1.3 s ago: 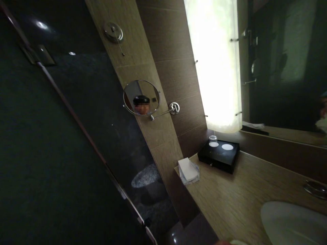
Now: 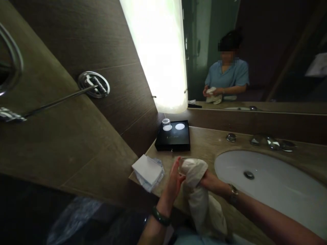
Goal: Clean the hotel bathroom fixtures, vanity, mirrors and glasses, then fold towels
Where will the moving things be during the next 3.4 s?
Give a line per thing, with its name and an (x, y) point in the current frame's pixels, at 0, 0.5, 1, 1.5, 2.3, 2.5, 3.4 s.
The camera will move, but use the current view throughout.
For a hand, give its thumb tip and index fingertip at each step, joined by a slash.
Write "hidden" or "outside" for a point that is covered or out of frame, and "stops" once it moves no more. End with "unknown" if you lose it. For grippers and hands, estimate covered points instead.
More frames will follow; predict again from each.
clear drinking glass: (185, 167) (172, 148) (175, 118) (179, 117) (169, 122) (169, 122) hidden
white cleaning cloth: hidden hidden (217, 169) (213, 189) hidden hidden (43, 104)
round chrome swing-arm mirror: (5, 60) hidden hidden hidden outside outside (11, 50)
left hand: (181, 161)/(183, 159) (181, 151)/(183, 150) (180, 121)/(176, 121) (181, 122)/(177, 117) unknown

